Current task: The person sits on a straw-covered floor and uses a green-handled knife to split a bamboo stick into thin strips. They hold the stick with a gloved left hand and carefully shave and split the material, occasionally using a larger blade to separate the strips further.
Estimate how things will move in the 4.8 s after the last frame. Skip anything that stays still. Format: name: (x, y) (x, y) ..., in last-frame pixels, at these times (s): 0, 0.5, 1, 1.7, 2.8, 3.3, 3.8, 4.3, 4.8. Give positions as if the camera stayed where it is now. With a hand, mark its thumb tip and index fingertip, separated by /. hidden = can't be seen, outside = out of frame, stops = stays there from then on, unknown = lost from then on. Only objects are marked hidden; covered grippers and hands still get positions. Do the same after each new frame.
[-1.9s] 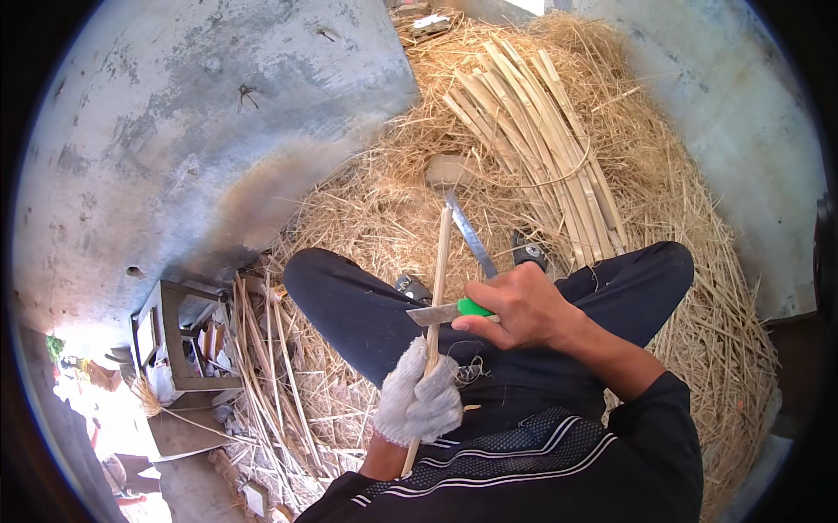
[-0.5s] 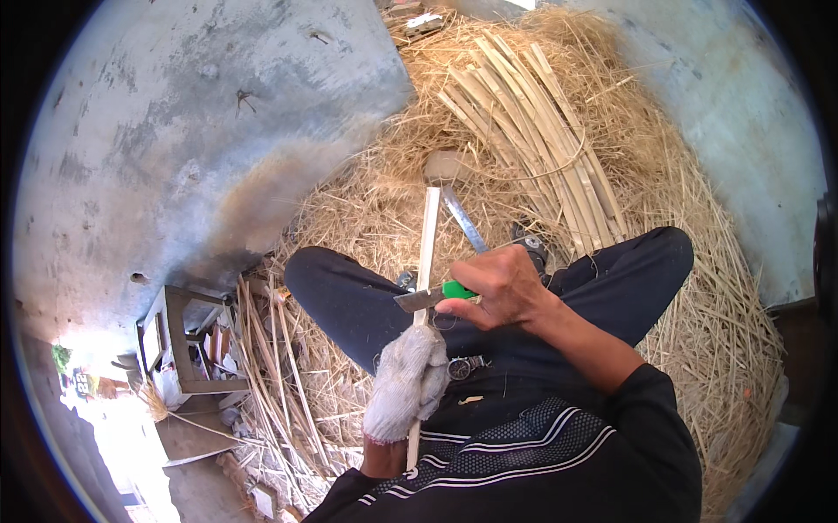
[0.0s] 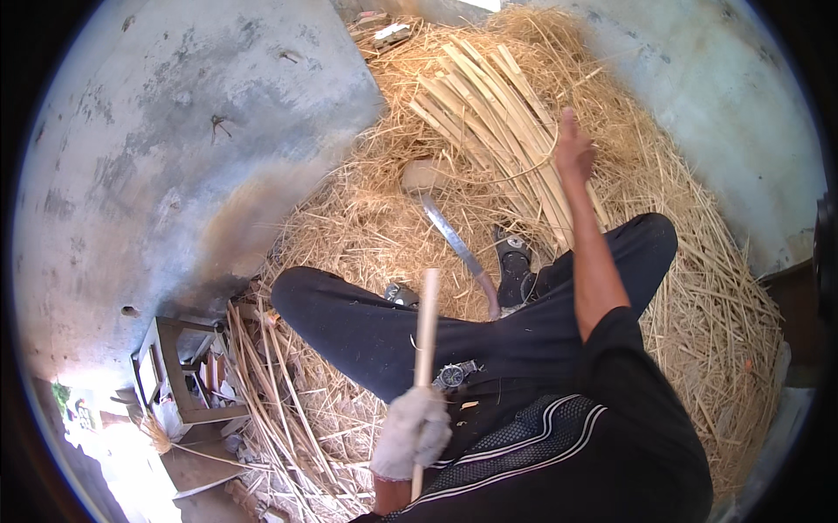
bamboo stick: (423, 382) (416, 347) (449, 382) (399, 354) (402, 356) (405, 360) (400, 360) (398, 356) (406, 360)
green-handled knife: (570, 111) (446, 308) (505, 129) (420, 311) (423, 309) (430, 307) (412, 293) (441, 320) (415, 304)
left hand: (430, 387)/(428, 416) (409, 353)/(422, 391) (441, 392)/(439, 425) (406, 361)/(416, 384) (390, 349)/(412, 387) (387, 356)/(407, 400) (403, 357)/(414, 393) (381, 355)/(397, 401) (390, 353)/(409, 395)
right hand: (565, 110)/(558, 148) (439, 327)/(466, 309) (499, 125)/(511, 164) (415, 330)/(449, 309) (420, 325)/(454, 311) (430, 322)/(451, 312) (411, 309)/(442, 294) (441, 332)/(464, 324) (412, 317)/(438, 308)

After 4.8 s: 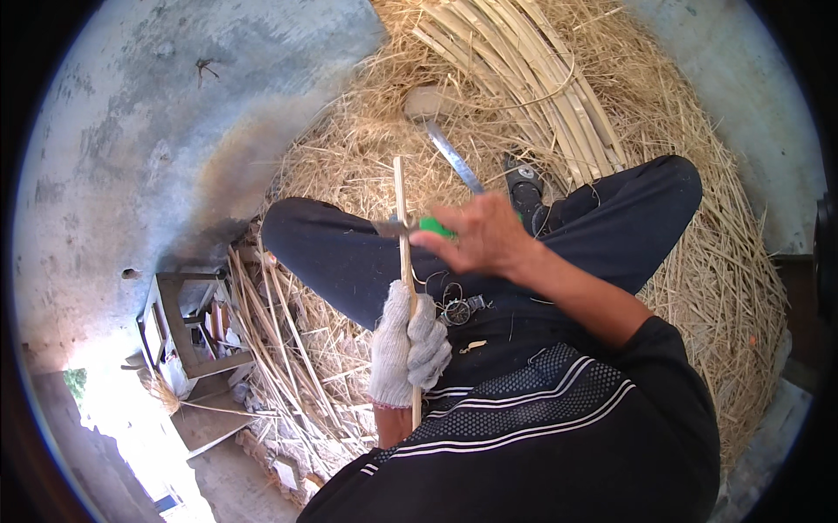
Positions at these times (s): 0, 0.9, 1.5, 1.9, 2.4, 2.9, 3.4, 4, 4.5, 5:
green-handled knife: (420, 226) (438, 247) (459, 193) (435, 260) (430, 259) (425, 259) (487, 136) (437, 249) (453, 226) (429, 173)
left hand: (391, 283)/(412, 332) (405, 283)/(436, 300) (397, 280)/(431, 289) (414, 282)/(429, 297) (406, 279)/(430, 295) (428, 303)/(424, 291) (397, 291)/(418, 311) (416, 279)/(438, 297) (405, 286)/(434, 310) (407, 279)/(435, 301)
right hand: (416, 240)/(447, 232) (432, 262)/(461, 248) (457, 202)/(479, 207) (427, 275)/(457, 263) (462, 103)/(481, 127) (422, 277)/(454, 261) (473, 136)/(494, 157) (433, 262)/(461, 253) (452, 238)/(473, 239) (422, 182)/(456, 185)

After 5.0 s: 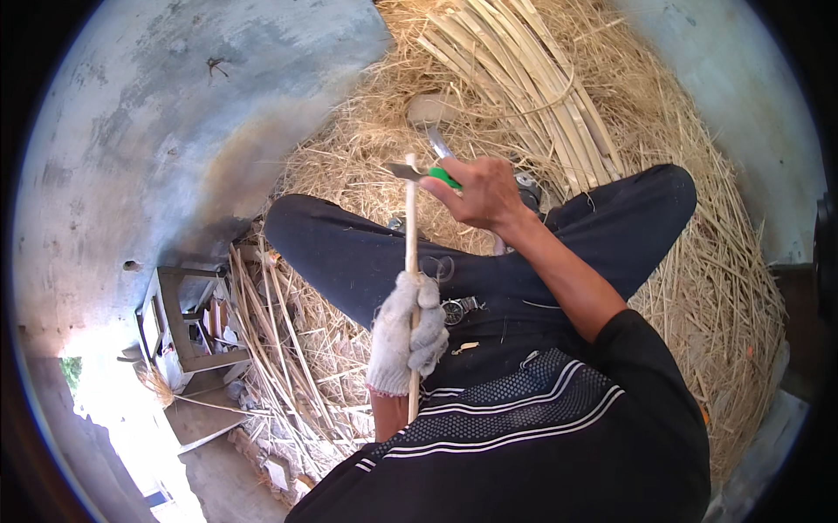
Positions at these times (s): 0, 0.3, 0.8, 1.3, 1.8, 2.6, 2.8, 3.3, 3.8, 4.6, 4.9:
bamboo stick: (411, 285) (390, 287) (423, 284) (411, 279) (417, 281) (407, 265) (427, 292) (411, 272) (403, 291) (399, 269) (437, 292)
green-handled knife: (429, 175) (484, 72) (431, 213) (475, 180) (445, 201) (428, 257) (473, 139) (433, 259) (520, 65) (417, 265) (425, 266)
left hand: (403, 274)/(429, 296) (371, 279)/(393, 312) (405, 271)/(424, 318) (407, 274)/(436, 293) (415, 276)/(434, 305) (385, 264)/(402, 305) (410, 288)/(420, 336) (410, 276)/(431, 301) (389, 287)/(423, 313) (391, 277)/(413, 274) (438, 295)/(449, 302)
right hand: (422, 183)/(455, 188) (486, 83)/(496, 110) (426, 225)/(463, 223) (472, 188)/(495, 200) (437, 209)/(470, 210) (417, 275)/(455, 258) (462, 147)/(480, 161) (423, 280)/(457, 263) (521, 65)/(523, 106) (409, 281)/(440, 270) (458, 138)/(481, 164)

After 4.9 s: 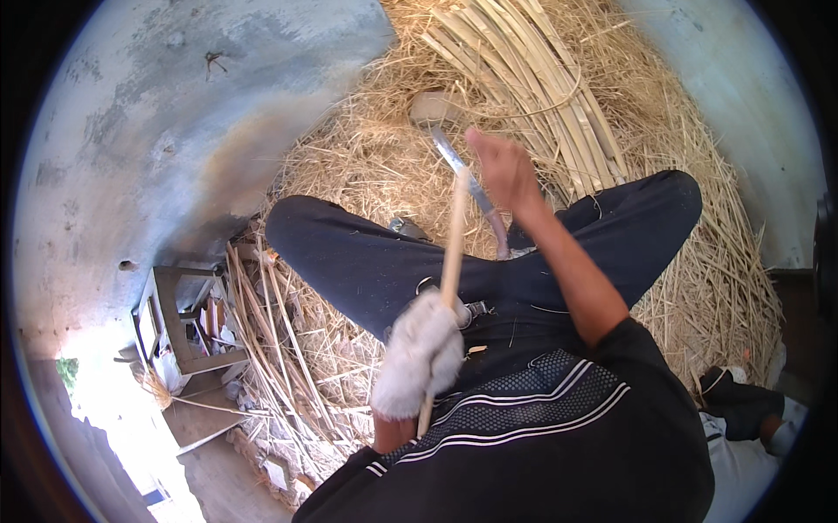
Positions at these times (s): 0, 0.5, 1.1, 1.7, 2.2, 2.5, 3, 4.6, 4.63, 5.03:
bamboo stick: (448, 301) (429, 274) (406, 279) (425, 272) (392, 276) (411, 290) (421, 270) (411, 274) (409, 274) (426, 284)
green-handled knife: (435, 275) (447, 277) (427, 189) (437, 269) (406, 211) (499, 85) (443, 253) (427, 230) (422, 229) (524, 65)
left hand: (449, 304)/(460, 311) (406, 286)/(441, 297) (388, 270)/(416, 288) (399, 278)/(430, 298) (373, 263)/(397, 284) (393, 291)/(420, 312) (422, 275)/(437, 288) (404, 273)/(425, 293) (401, 272)/(422, 292) (418, 287)/(442, 313)
right hand: (466, 140)/(488, 167) (442, 292)/(467, 278) (424, 193)/(458, 196) (432, 287)/(458, 274) (399, 216)/(432, 209) (498, 90)/(507, 124) (433, 269)/(457, 252) (422, 246)/(453, 232) (420, 243)/(450, 230) (522, 75)/(525, 110)

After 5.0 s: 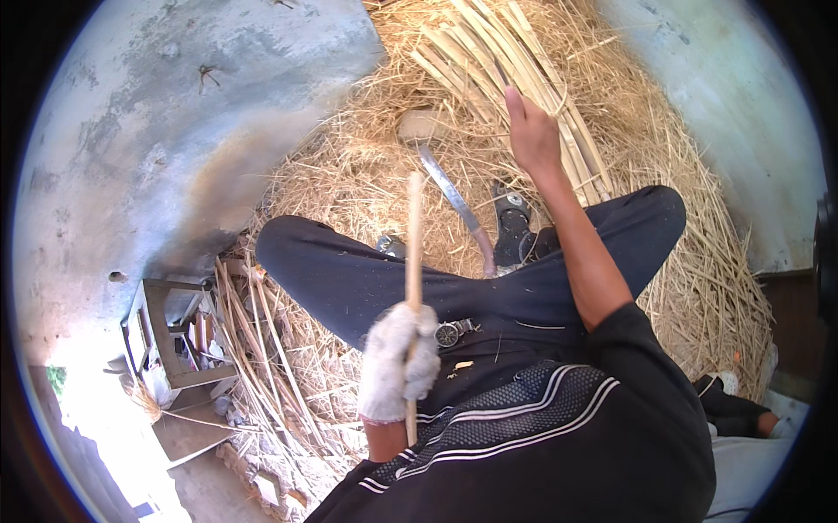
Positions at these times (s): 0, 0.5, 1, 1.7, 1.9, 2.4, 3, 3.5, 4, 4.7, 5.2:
bamboo stick: (414, 306) (418, 299) (391, 302) (417, 306) (469, 329) (429, 306) (414, 303) (406, 315) (410, 305) (379, 311) (388, 311)
green-handled knife: (508, 86) (434, 282) (401, 207) (432, 281) (436, 273) (448, 252) (429, 300) (422, 201) (437, 290) (385, 224) (443, 287)
left hand: (406, 309)/(430, 333) (387, 294)/(418, 326) (379, 290)/(397, 325) (422, 312)/(435, 328) (456, 332)/(464, 353) (419, 308)/(442, 333) (389, 308)/(403, 356) (393, 305)/(409, 352) (389, 301)/(409, 343) (365, 302)/(382, 344) (369, 314)/(400, 345)
right hand: (506, 97)/(509, 131) (425, 298)/(455, 280) (414, 199)/(440, 201) (427, 285)/(453, 273) (471, 157)/(485, 181) (440, 268)/(462, 266) (427, 315)/(452, 296) (427, 205)/(455, 214) (435, 301)/(460, 291) (402, 210)/(426, 214) (439, 296)/(461, 285)

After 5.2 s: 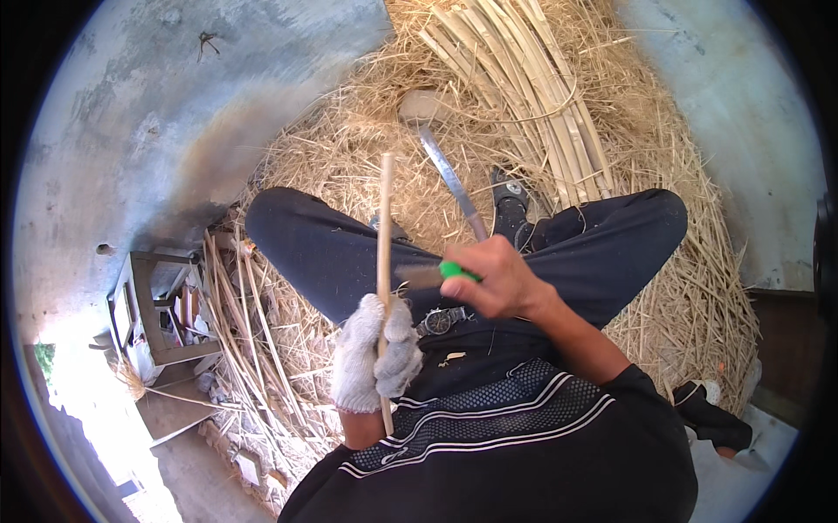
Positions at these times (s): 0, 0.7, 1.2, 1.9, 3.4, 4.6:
bamboo stick: (384, 293) (383, 303) (403, 299) (397, 302) (390, 294) (405, 295)
green-handled knife: (443, 271) (397, 201) (447, 224) (466, 184) (413, 276) (418, 282)
left hand: (363, 294)/(395, 329) (367, 294)/(387, 334) (388, 299)/(413, 332) (386, 312)/(411, 340) (371, 287)/(375, 352) (395, 292)/(419, 313)
right hand: (439, 280)/(461, 270) (412, 189)/(439, 197) (446, 235)/(470, 241) (475, 188)/(478, 212) (408, 300)/(442, 281) (419, 295)/(444, 280)

